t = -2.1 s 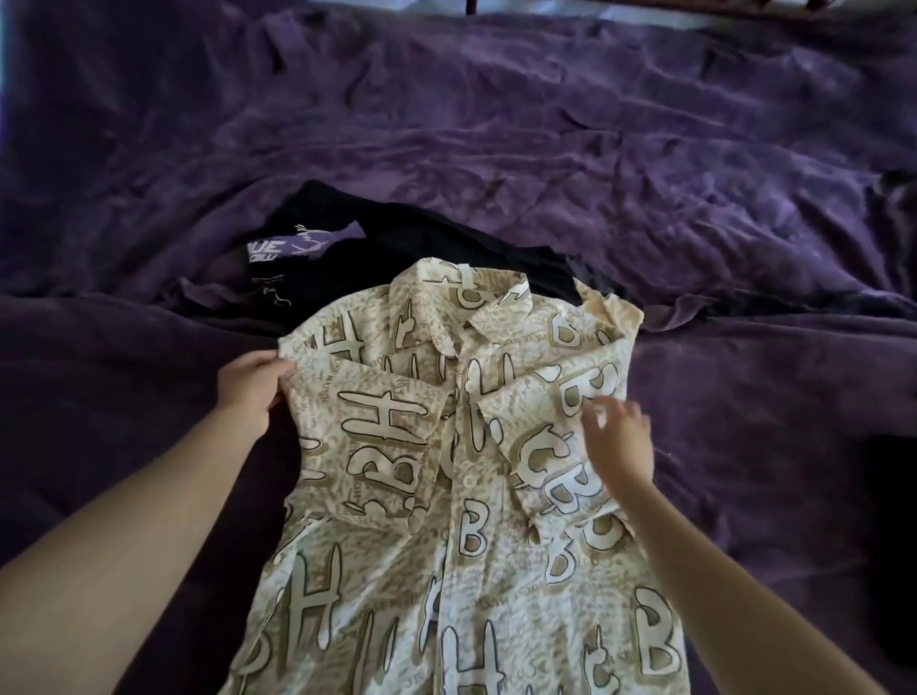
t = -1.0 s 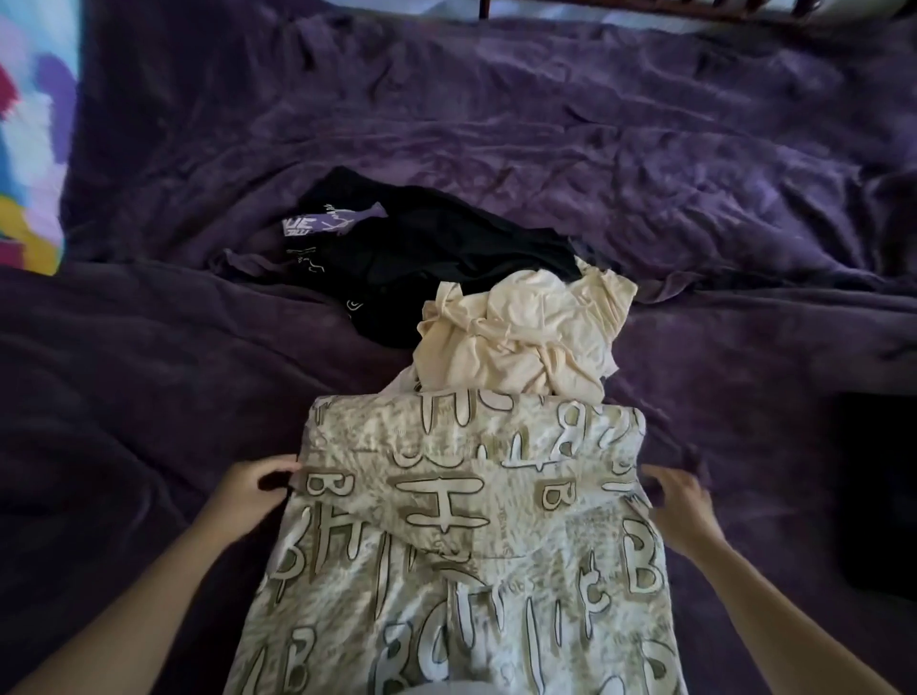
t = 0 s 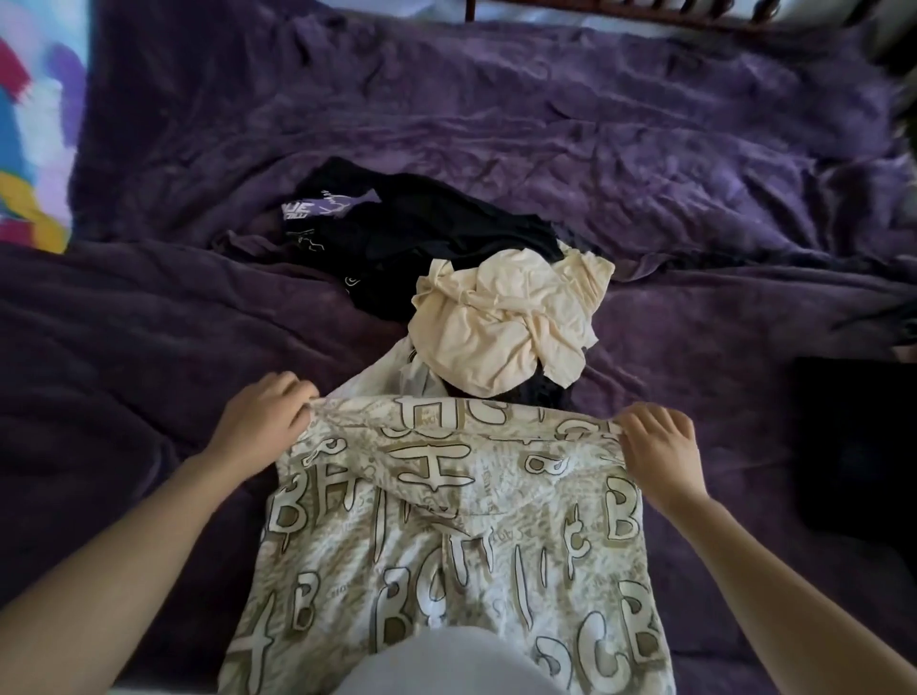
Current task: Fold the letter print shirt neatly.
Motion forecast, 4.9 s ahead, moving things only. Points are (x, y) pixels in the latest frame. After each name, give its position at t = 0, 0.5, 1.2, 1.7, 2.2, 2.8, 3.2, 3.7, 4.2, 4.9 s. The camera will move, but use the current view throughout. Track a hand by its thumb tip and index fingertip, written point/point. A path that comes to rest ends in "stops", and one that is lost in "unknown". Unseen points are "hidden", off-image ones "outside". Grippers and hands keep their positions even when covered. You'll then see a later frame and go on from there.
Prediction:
letter print shirt: (451, 530) (455, 563) (448, 562) (418, 552) (412, 553) (404, 556) (402, 560) (410, 538) (419, 529) (422, 520)
left hand: (302, 407)/(300, 402) (264, 679)/(271, 660) (380, 647)/(371, 614) (382, 589)/(386, 607) (352, 583)/(335, 540) (360, 632)/(344, 564) (348, 643)/(341, 581) outside/(326, 624) (330, 633)/(336, 590) (323, 617)/(339, 586)
right hand: (627, 429)/(620, 426) outside/(617, 661) (631, 624)/(640, 619) (471, 599)/(453, 536) (449, 638)/(440, 596) (406, 620)/(419, 598) (395, 578)/(401, 538) outside/(409, 625) (438, 628)/(436, 585) (441, 615)/(431, 586)

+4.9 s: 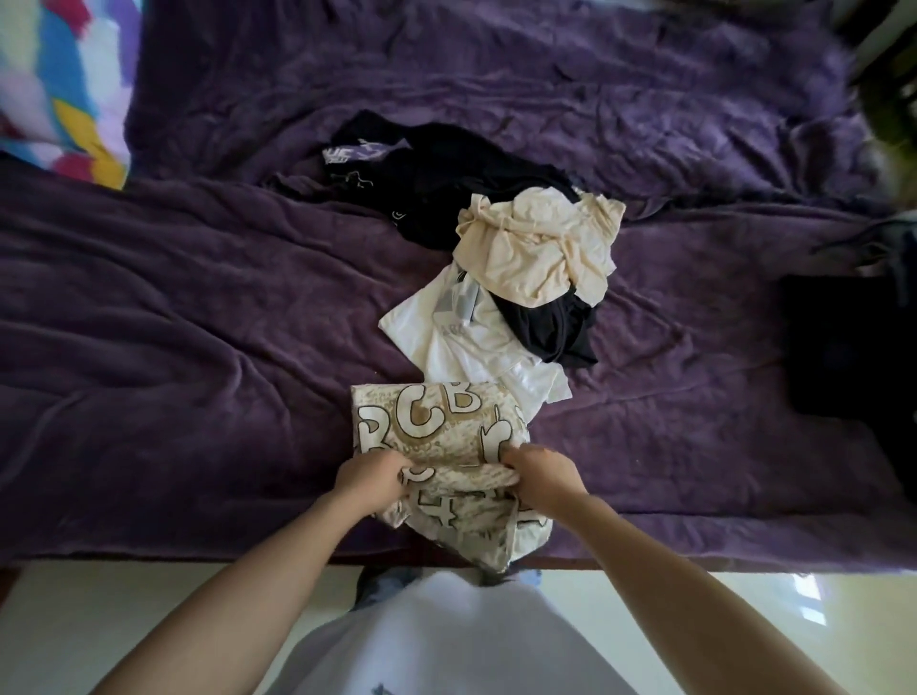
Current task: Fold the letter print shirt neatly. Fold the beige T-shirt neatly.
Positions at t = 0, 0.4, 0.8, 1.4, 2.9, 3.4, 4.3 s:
letter print shirt: (447, 461) (532, 396) (717, 347) outside (843, 348) stops
beige sleeveless T-shirt: (537, 246) (537, 246) (537, 246) (537, 246) (537, 246) (537, 246) (620, 222)
left hand: (412, 484)/(418, 465) (473, 355)/(501, 341) (697, 284)/(727, 273) outside (647, 354)/(621, 305) (466, 342)/(434, 303) (583, 288)/(550, 204)
right hand: (517, 471)/(502, 455) (606, 386)/(583, 364) (819, 353)/(802, 334) outside (764, 320)/(750, 304) (567, 310)/(549, 270) (678, 216)/(739, 213)

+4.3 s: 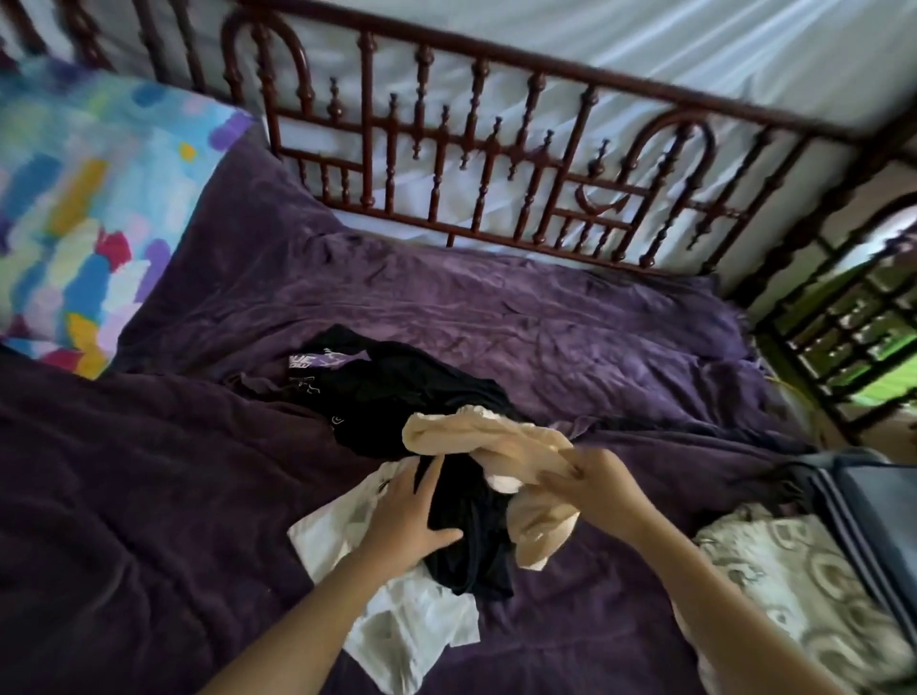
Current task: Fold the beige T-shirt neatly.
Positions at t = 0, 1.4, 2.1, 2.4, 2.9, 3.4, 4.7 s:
beige sleeveless T-shirt: (504, 466) (481, 567) (440, 639) (457, 597) (462, 577) (437, 595) (466, 436)
left hand: (467, 529)/(444, 443) (322, 657)/(331, 665) (376, 600)/(376, 556) (409, 543)/(426, 479) (413, 469)/(420, 484) (366, 574)/(336, 553) (274, 130)/(283, 134)
right hand: (538, 477)/(574, 489) (610, 618)/(607, 618) (513, 620)/(517, 594) (512, 576)/(517, 546) (499, 546)/(502, 528) (464, 540)/(468, 492) (712, 214)/(702, 219)

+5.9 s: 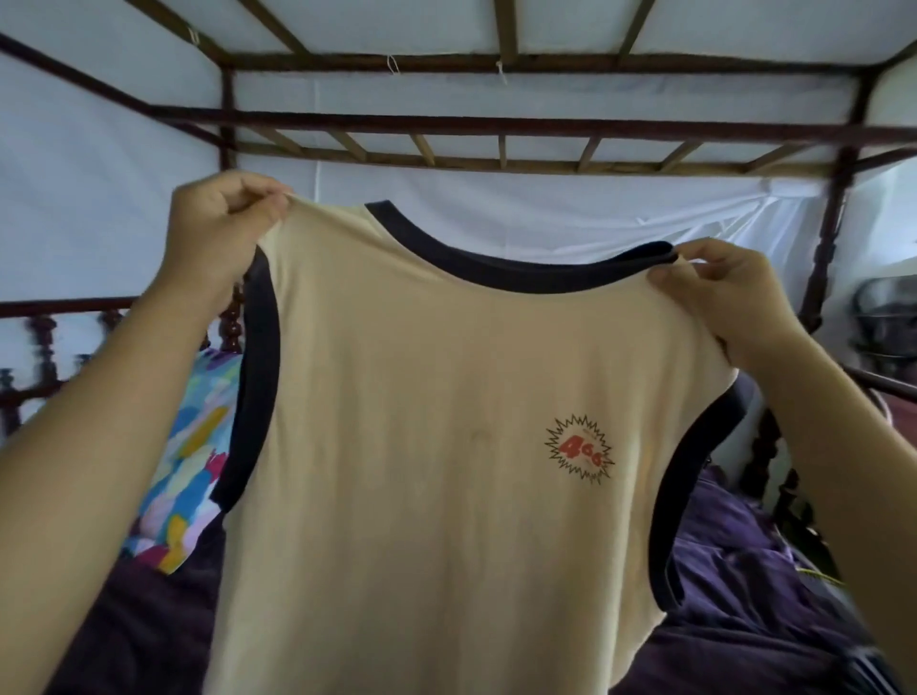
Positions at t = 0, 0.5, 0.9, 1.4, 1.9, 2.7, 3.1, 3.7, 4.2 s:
beige sleeveless T-shirt: (458, 480) (423, 514) (415, 618) (405, 660) (400, 679) outside outside outside (392, 691)
left hand: (282, 198)/(293, 189) (327, 302)/(336, 296) (340, 463)/(344, 461) (329, 516)/(335, 508) (332, 553)/(301, 536) outside outside outside (316, 592)/(308, 571)
right hand: (647, 266)/(659, 267) (576, 341)/(575, 337) (517, 482)/(518, 483) (498, 531)/(499, 534) (467, 555)/(474, 522) outside outside (500, 686)/(516, 664) (471, 580)/(472, 562)

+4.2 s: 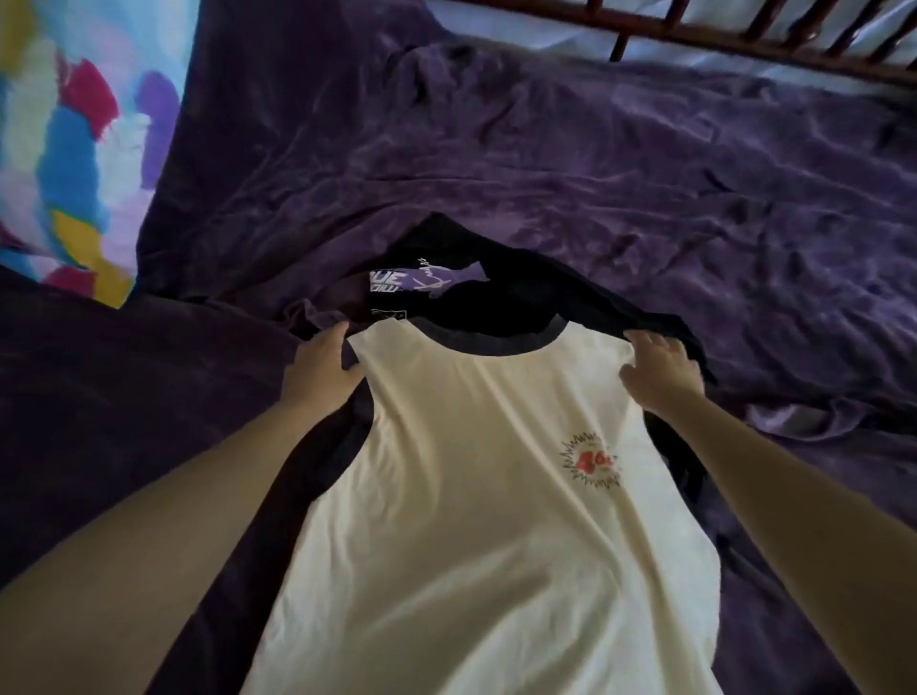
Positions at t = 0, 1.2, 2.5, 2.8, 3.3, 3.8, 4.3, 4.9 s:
beige sleeveless T-shirt: (494, 516) (506, 592) outside outside outside outside outside outside
left hand: (358, 361)/(340, 320) (357, 480)/(362, 426) outside/(278, 684) (298, 632)/(317, 584) outside outside outside outside
right hand: (632, 362)/(632, 322) (656, 472)/(646, 441) outside/(675, 662) (697, 685)/(694, 655) outside outside outside outside

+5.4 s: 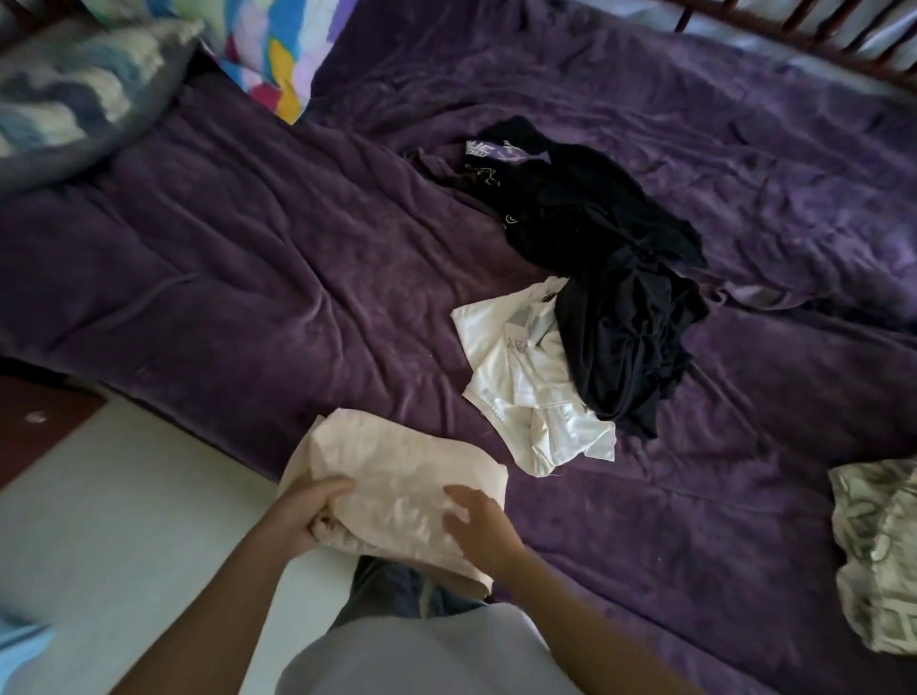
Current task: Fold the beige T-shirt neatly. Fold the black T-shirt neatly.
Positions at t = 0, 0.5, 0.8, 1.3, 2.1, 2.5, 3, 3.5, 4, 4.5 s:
beige sleeveless T-shirt: (401, 490) (392, 482) (416, 474) (723, 394) outside stops
plain black T-shirt: (626, 340) (626, 340) (626, 340) (626, 340) (626, 340) (626, 340) (626, 340) (620, 333) (720, 308) outside
left hand: (353, 474)/(361, 457) (359, 583)/(373, 504) (340, 546)/(386, 465) (691, 405)/(755, 371) (727, 446)/(738, 381) (590, 442)/(572, 376) (594, 389)/(584, 327) (465, 275)/(455, 223) (624, 290)/(634, 201) outside
right hand: (444, 507)/(440, 478) (442, 627)/(422, 536) (494, 561)/(473, 505) (910, 504)/(911, 454) (897, 520)/(896, 489) (761, 461)/(756, 404) (699, 448)/(712, 399) (597, 367)/(602, 362) (842, 220)/(836, 223) unknown

